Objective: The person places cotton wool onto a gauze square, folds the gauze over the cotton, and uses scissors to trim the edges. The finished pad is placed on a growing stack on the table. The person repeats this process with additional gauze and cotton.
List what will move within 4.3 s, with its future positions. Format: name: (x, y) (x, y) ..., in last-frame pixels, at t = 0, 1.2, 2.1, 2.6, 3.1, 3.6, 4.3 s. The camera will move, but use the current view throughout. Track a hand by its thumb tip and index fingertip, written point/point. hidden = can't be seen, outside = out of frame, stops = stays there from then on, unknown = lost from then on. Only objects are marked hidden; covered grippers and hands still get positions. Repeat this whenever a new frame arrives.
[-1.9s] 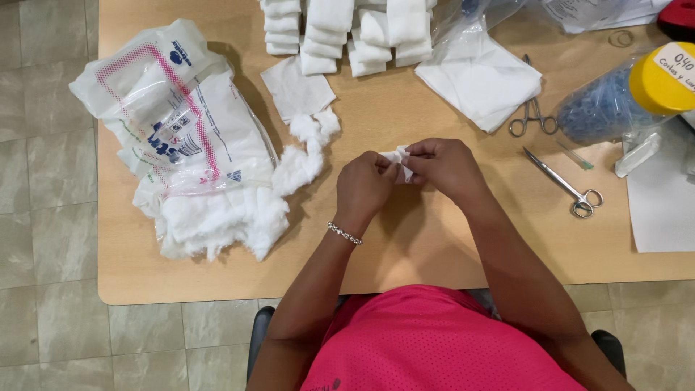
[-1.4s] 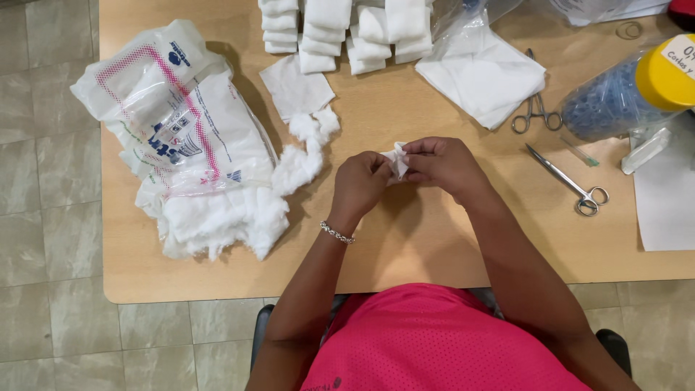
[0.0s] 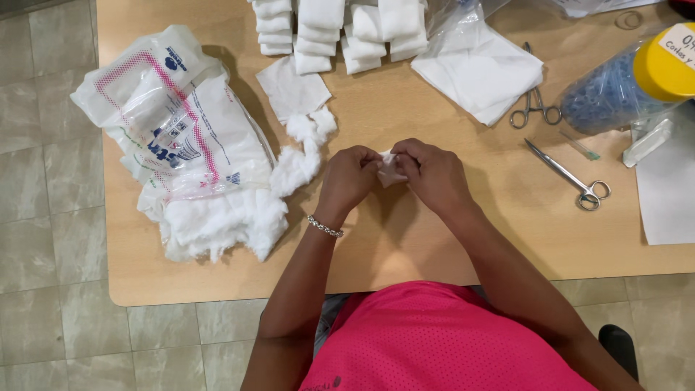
folded white gauze pad: (390, 168) (393, 162) (406, 173) (393, 169) (396, 173) stops
steel scissors: (569, 177) (569, 177) (551, 164) (545, 167) (426, 186) (422, 178) (422, 188)
left hand: (377, 164)/(380, 161) (387, 179)/(379, 178) (389, 163)/(398, 153) (377, 162)/(386, 148) (380, 164)/(389, 149) (394, 172)/(395, 155) (393, 172)/(397, 157)
right hand: (403, 155)/(395, 151) (389, 155)/(397, 142) (553, 179)/(559, 159) (565, 184)/(560, 171) (437, 193)/(430, 182) (430, 185)/(428, 171) (432, 196)/(432, 187)

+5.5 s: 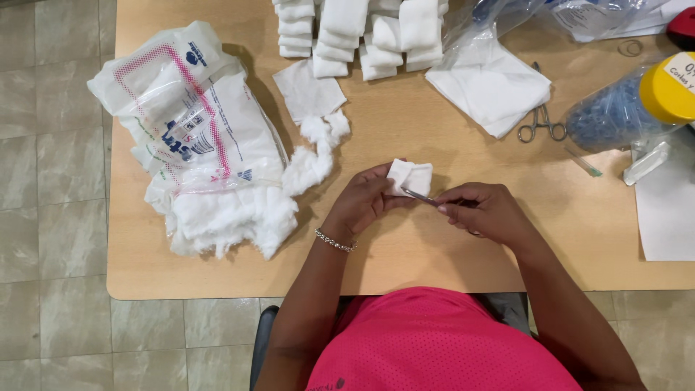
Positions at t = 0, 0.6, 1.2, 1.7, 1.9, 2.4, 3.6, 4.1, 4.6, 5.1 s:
folded white gauze pad: (409, 179) (410, 183) (407, 181) (404, 182) (404, 180) (400, 174) (402, 171) (403, 155) stops
steel scissors: (433, 202) (429, 201) (427, 198) (428, 197) (424, 194) (416, 189) (419, 193) (419, 189) (418, 178) (421, 178)
left hand: (397, 180)/(408, 160) (397, 176)/(396, 170) (393, 188)/(389, 190) (388, 179)/(384, 179) (389, 179)/(386, 180) (385, 177)/(382, 177) (386, 174)/(382, 173) (391, 171)/(390, 167) (391, 157)/(398, 152) (398, 155)/(398, 152)
right hand: (443, 213)/(441, 204) (437, 209)/(433, 199) (434, 208)/(429, 197) (430, 209)/(424, 194) (422, 199)/(418, 185) (417, 199)/(414, 184) (417, 198)/(415, 186) (414, 196)/(415, 183) (424, 185)/(418, 175) (430, 187)/(425, 176)

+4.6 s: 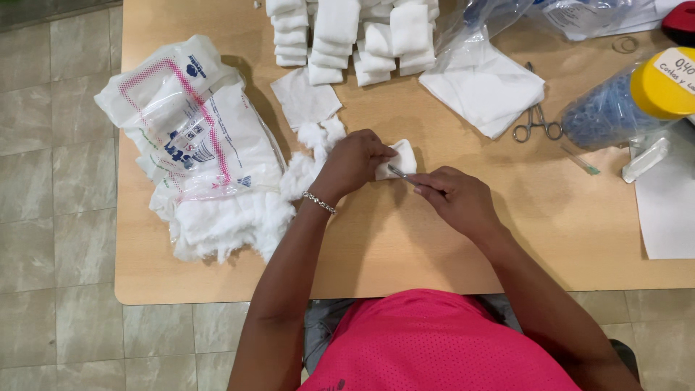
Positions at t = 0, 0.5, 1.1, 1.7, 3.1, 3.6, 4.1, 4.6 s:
folded white gauze pad: (397, 160) (397, 161) (395, 160) (393, 161) (379, 162) (379, 165) (378, 169) (387, 156)
steel scissors: (412, 180) (415, 181) (438, 181) (450, 136) (472, 168) stops
left hand: (385, 161)/(393, 155) (393, 159)/(393, 155) (380, 147)/(382, 140) (389, 174)/(366, 169) (367, 158)/(370, 144) (373, 155)/(371, 147) (366, 162)/(370, 152) (377, 165)/(375, 159)
right hand: (418, 187)/(412, 178) (423, 189)/(419, 178) (444, 191)/(440, 175) (435, 151)/(434, 140) (389, 165)/(387, 161) (396, 162)/(399, 160) (399, 166)/(404, 149) (401, 166)/(397, 166)

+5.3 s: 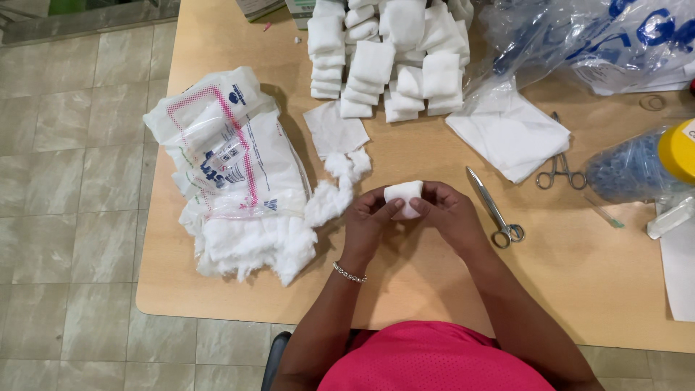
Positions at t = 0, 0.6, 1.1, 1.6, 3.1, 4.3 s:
left hand: (407, 199)/(399, 187) (404, 201)/(395, 190) (407, 206)/(401, 197) (401, 199)/(394, 188) (395, 198)/(392, 204) (411, 204)/(403, 211)
right hand: (408, 201)/(411, 188) (420, 193)/(419, 191) (419, 201)/(424, 199) (404, 202)/(413, 191) (389, 91)/(391, 79) (542, 133)/(538, 136)

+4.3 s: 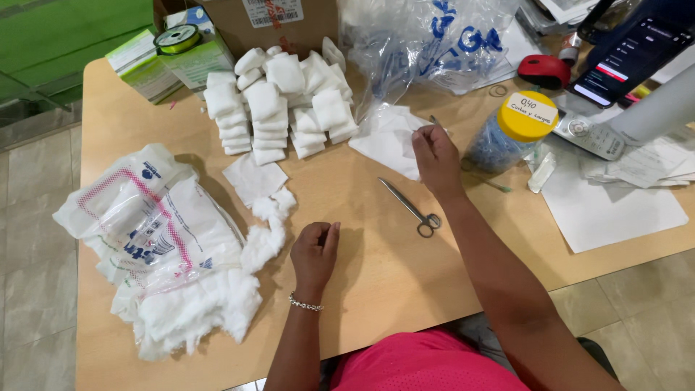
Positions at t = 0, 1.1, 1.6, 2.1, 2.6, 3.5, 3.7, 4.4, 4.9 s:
thin white gauze square: (391, 141) (385, 254) (359, 254) (358, 261) (362, 256) (382, 247) (381, 264) (351, 254) (350, 250)
left hand: (337, 225)/(333, 233) (360, 285)/(351, 288) (311, 264)/(305, 248) (386, 326)/(389, 295) (335, 232)/(327, 224) (359, 239)/(366, 238) (365, 253)/(349, 233) (306, 273)/(299, 273) (338, 263)/(331, 266)
right hand: (417, 136)/(416, 139) (414, 217)/(409, 211) (418, 225)/(415, 210) (404, 221)/(387, 227) (393, 202)/(401, 196) (395, 247)/(399, 216) (376, 242)/(382, 220) (378, 264)/(377, 259) (367, 266)/(364, 259)

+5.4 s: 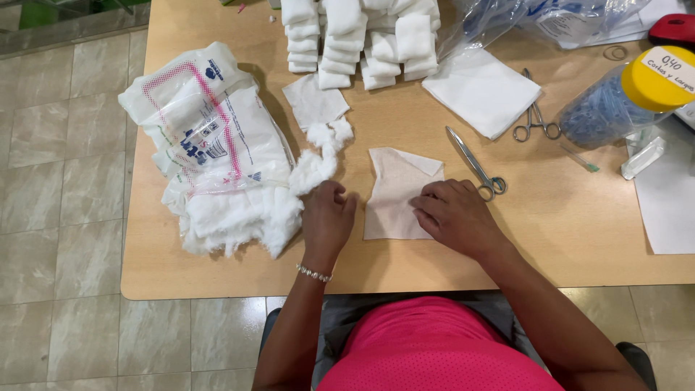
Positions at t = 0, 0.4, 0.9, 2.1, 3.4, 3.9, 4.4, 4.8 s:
left hand: (356, 196)/(342, 194) (379, 175)/(373, 179) (359, 166)/(362, 154) (395, 184)/(383, 165) (386, 180)/(381, 158) (414, 183)/(409, 158) (407, 181)/(404, 158) (404, 179)/(377, 155)
right hand: (418, 212)/(417, 205) (399, 188)/(398, 181) (401, 189)/(398, 182) (426, 154)/(428, 153) (442, 152)/(434, 148) (431, 158)/(429, 154) (413, 165)/(410, 158) (417, 166)/(414, 158)

